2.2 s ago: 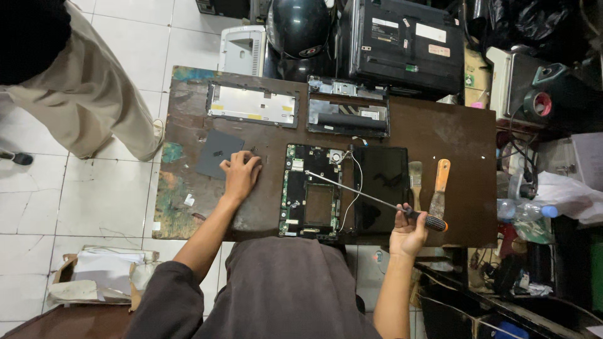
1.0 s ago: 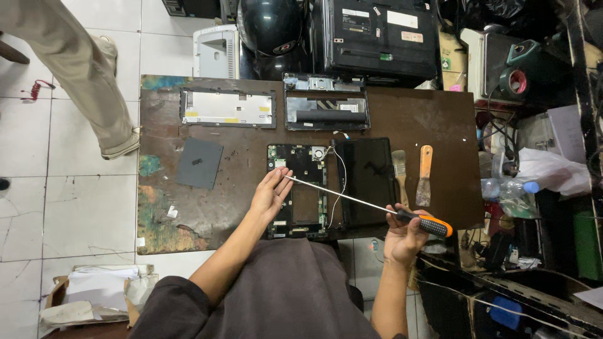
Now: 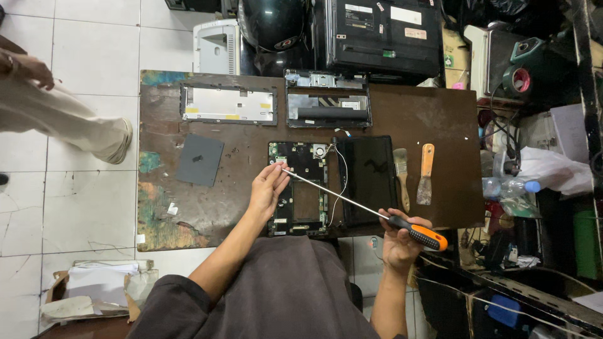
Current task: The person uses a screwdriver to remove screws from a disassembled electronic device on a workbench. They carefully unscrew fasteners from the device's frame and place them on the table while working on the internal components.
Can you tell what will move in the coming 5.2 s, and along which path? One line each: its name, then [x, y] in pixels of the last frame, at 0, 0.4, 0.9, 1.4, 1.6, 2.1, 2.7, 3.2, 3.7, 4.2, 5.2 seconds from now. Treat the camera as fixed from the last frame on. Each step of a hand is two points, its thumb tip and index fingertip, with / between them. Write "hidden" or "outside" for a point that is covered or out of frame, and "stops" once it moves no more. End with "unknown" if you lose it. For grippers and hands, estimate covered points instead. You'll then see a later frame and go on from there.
long screwdriver with orange and black handle: [388, 218] [391, 213] [397, 213] [404, 190] [394, 182] [390, 180] [387, 173] [389, 174] [393, 178] [406, 189] [426, 209]
left hand: [279, 167]/[281, 163] [280, 170]/[281, 165] [284, 169]/[285, 162] [305, 181]/[306, 165] [308, 182]/[310, 161] [306, 182]/[309, 162] [306, 183]/[305, 151] [306, 183]/[308, 152] [310, 169]/[310, 153] [314, 155]/[313, 154] [310, 146]/[311, 142]
right hand: [406, 229]/[413, 222] [414, 220]/[414, 214] [422, 220]/[420, 215] [422, 193]/[430, 193] [409, 183]/[418, 183] [404, 183]/[413, 181] [394, 175]/[407, 172] [398, 176]/[408, 174] [405, 178]/[415, 177] [421, 192]/[430, 191] [452, 220]/[457, 214]

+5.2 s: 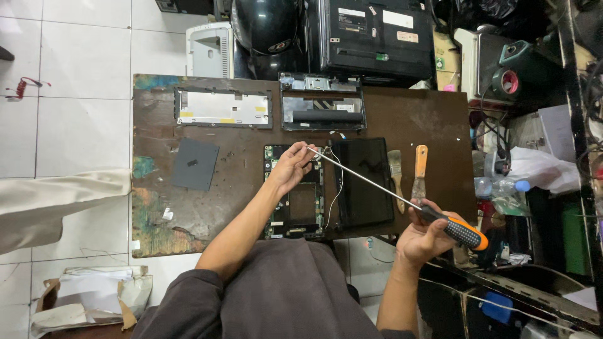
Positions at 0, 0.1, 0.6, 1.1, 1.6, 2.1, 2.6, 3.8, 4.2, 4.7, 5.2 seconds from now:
long screwdriver with orange and black handle: [421, 209] [422, 210] [423, 208] [412, 194] [384, 184] [381, 182] [365, 165] [371, 173] stops
left hand: [306, 148]/[306, 144] [307, 149]/[307, 145] [302, 146]/[304, 141] [295, 155]/[296, 145] [304, 168]/[302, 150] [304, 169]/[302, 151] [303, 168]/[303, 152] [304, 168]/[305, 157] stops
right hand: [447, 220]/[452, 214] [448, 221]/[453, 214] [451, 218]/[449, 214] [435, 200]/[443, 200] [396, 185]/[407, 185] [391, 184]/[404, 182] [364, 164]/[378, 159] [375, 176]/[390, 172] stops

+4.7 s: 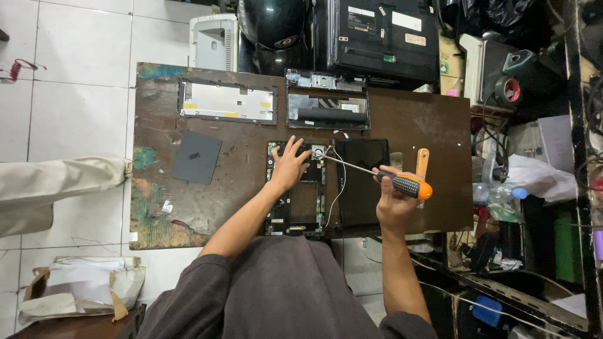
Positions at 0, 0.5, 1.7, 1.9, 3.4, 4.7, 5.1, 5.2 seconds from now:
long screwdriver with orange and black handle: [380, 174] [379, 173] [382, 174] [383, 174] [355, 138] [354, 128] [368, 125] [365, 132]
left hand: [307, 166]/[309, 154] [308, 166]/[309, 155] [309, 165]/[311, 153] [309, 166]/[311, 154] [305, 141]/[313, 129] [364, 134]/[363, 107] [368, 138]/[369, 118] [368, 143]/[374, 121]
right hand: [384, 175]/[399, 173] [383, 174]/[398, 172] [387, 174]/[401, 172] [389, 174]/[401, 171] [340, 128]/[383, 105] [344, 127]/[354, 110] [360, 134]/[376, 112] [376, 145]/[371, 128]

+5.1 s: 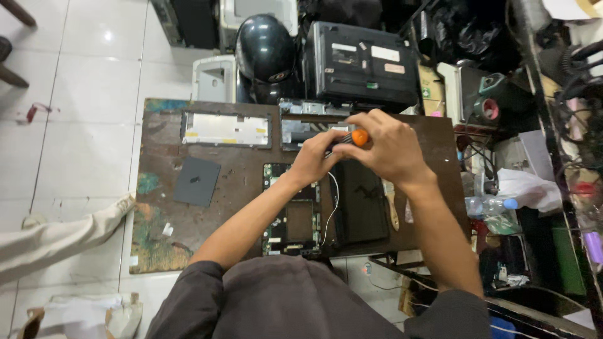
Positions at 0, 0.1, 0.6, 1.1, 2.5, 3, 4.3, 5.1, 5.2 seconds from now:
long screwdriver with orange and black handle: [347, 140] [345, 146] [345, 141] [350, 137] [345, 136] [342, 148] [335, 158] [349, 168] [374, 171]
left hand: [350, 153]/[349, 134] [349, 157]/[352, 137] [352, 159]/[346, 141] [361, 162]/[354, 130] [275, 195]/[263, 175] [276, 211]/[268, 184] [263, 211]/[253, 194] stops
right hand: [338, 147]/[351, 127] [353, 156]/[348, 141] [338, 143]/[363, 139] [348, 143]/[359, 139] [344, 118]/[351, 113] [352, 138]/[343, 125] [349, 148]/[337, 125] [364, 158]/[370, 136] [416, 168]/[427, 142]

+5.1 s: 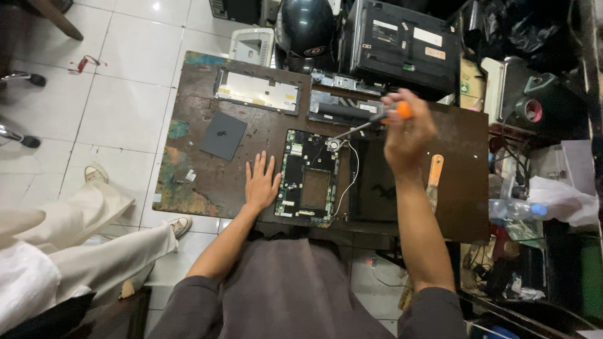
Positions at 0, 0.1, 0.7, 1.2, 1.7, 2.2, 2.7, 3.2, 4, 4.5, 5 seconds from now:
long screwdriver with orange and black handle: [373, 121] [398, 124] [351, 193] [391, 202] [399, 215] [400, 214] [400, 211] [401, 211] [402, 215] [400, 217] [386, 226]
left hand: [281, 175]/[274, 157] [280, 172]/[274, 155] [263, 174]/[280, 172] [247, 154]/[245, 144] [255, 134]/[256, 128] [243, 134]/[246, 128] [244, 159]/[243, 154] [280, 161]/[283, 157] [294, 172]/[295, 168] [295, 172]/[294, 169] [294, 175]/[292, 174]
right hand: [390, 110]/[399, 89] [442, 121]/[458, 97] [380, 189]/[378, 180] [392, 200]/[395, 199] [399, 213]/[401, 214] [402, 211]/[404, 213] [402, 208]/[402, 209] [400, 209]/[402, 210] [396, 209]/[401, 212] [391, 210]/[398, 213] [372, 217]/[380, 221]

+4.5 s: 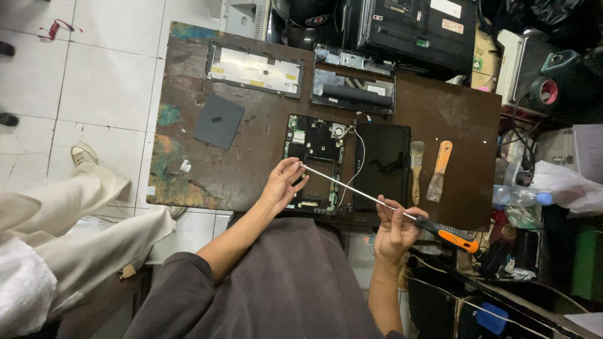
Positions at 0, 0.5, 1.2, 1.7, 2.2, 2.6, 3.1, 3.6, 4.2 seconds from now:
long screwdriver with orange and black handle: [411, 217] [398, 230] [375, 232] [379, 225] [386, 222] [373, 190] [359, 179] [356, 180] [352, 184]
left hand: [297, 164]/[297, 160] [296, 167]/[294, 165] [290, 164]/[290, 162] [288, 158]/[289, 155] [286, 154]/[290, 151] [285, 154]/[279, 139] [289, 155]/[285, 140] [288, 155]/[286, 143] [289, 155]/[288, 144]
right hand: [401, 210]/[408, 212] [383, 219]/[391, 224] [356, 220]/[363, 224] [363, 214]/[371, 215] [370, 211]/[379, 213] [360, 181]/[368, 184] [347, 171]/[354, 173] [344, 172]/[351, 174] [343, 176]/[349, 179]

